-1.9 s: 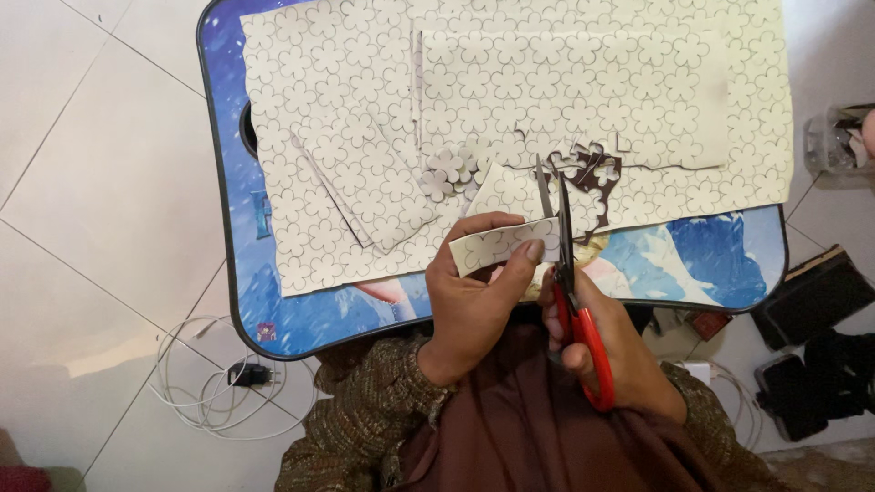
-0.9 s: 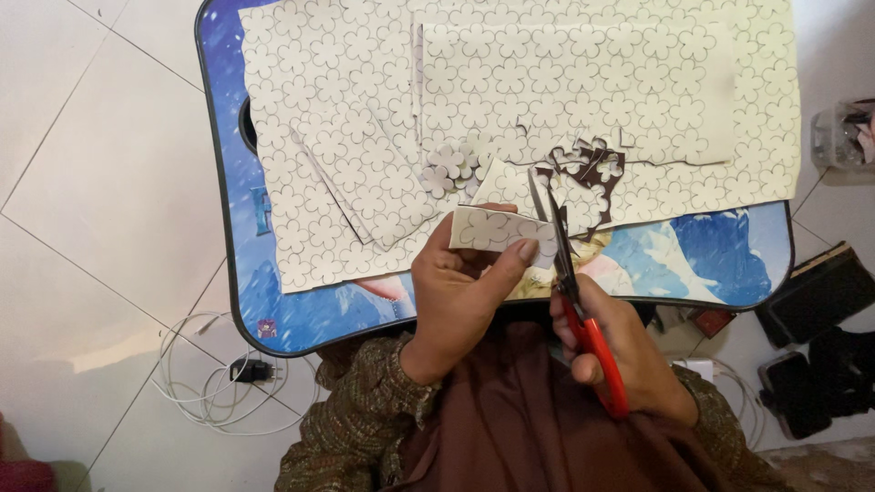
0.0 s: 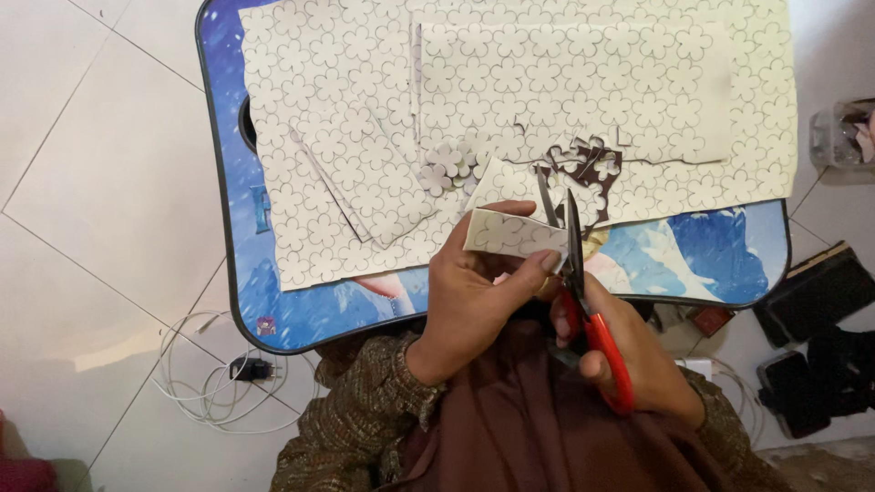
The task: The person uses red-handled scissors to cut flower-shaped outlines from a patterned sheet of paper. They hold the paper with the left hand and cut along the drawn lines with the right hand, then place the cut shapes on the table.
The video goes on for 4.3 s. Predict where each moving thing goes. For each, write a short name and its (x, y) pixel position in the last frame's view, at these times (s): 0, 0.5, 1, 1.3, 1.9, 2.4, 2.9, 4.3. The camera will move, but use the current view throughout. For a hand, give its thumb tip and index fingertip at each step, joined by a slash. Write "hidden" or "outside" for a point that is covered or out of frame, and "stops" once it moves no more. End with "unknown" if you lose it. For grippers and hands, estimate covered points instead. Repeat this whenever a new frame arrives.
small flower-patterned paper strip: (515, 236) (515, 222) (525, 215) (522, 215) (524, 258) (536, 257) (533, 259) (516, 235)
left hand: (546, 260)/(531, 210) (538, 258)/(517, 212) (521, 253)/(494, 197) (518, 247)/(490, 191) (549, 262)/(539, 240) (553, 266)/(540, 274) (560, 260)/(547, 232) (532, 245)/(512, 203)
right hand: (602, 362)/(549, 273) (605, 364)/(557, 314) (594, 367)/(568, 330) (587, 370)/(568, 331) (609, 355)/(546, 307) (588, 356)/(546, 290) (604, 357)/(546, 279) (629, 366)/(562, 327)

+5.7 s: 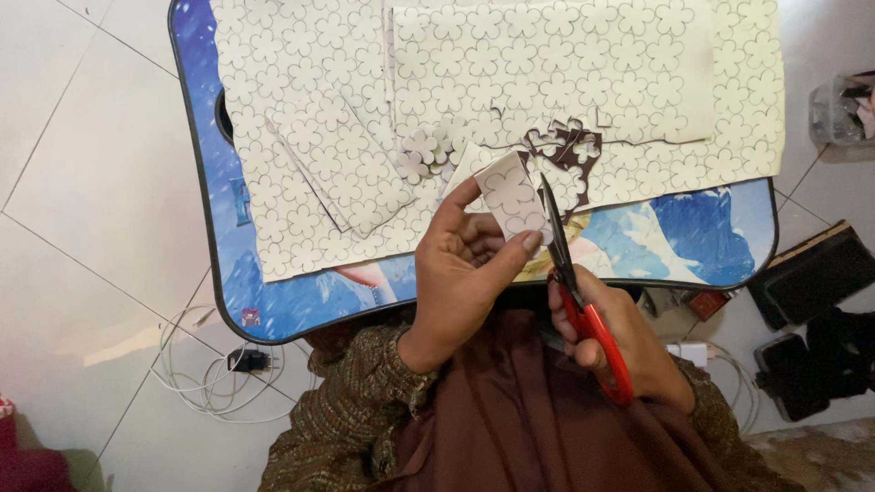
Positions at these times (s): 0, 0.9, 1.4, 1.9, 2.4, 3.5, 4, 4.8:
small flower-patterned paper strip: (514, 201) (536, 193) (549, 200) (546, 202) (528, 211) (532, 226) (538, 222) (542, 211)
left hand: (529, 238)/(490, 174) (509, 229)/(467, 163) (500, 222)/(456, 162) (506, 227)/(471, 169) (540, 243)/(521, 206) (541, 250)/(530, 218) (545, 248)/(528, 208) (524, 237)/(506, 191)
right hand: (597, 348)/(554, 308) (581, 354)/(562, 321) (580, 358)/(568, 328) (575, 355)/(555, 319) (598, 345)/(540, 299) (602, 345)/(537, 280) (617, 347)/(538, 273) (614, 349)/(552, 307)

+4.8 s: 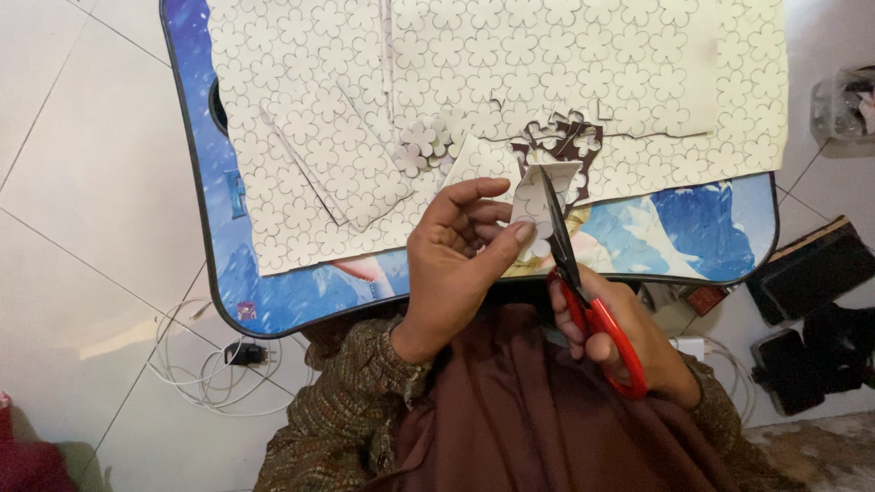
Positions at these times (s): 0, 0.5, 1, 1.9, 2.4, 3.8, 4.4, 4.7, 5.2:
small flower-patterned paper strip: (541, 205) (550, 201) (569, 213) (564, 230) (582, 232) (581, 237) (574, 211) (578, 210) (588, 219)
left hand: (523, 231)/(505, 184) (533, 233)/(498, 175) (545, 245)/(513, 173) (519, 223)/(481, 162) (546, 244)/(518, 177) (543, 243)/(508, 171) (556, 249)/(547, 222) (546, 240)/(534, 200) (556, 252)/(560, 210)
right hand: (612, 344)/(550, 302) (599, 342)/(554, 301) (617, 346)/(550, 272) (606, 350)/(562, 313) (610, 341)/(548, 281) (605, 345)/(543, 291) (596, 342)/(541, 269) (603, 340)/(543, 276) (623, 344)/(544, 255)

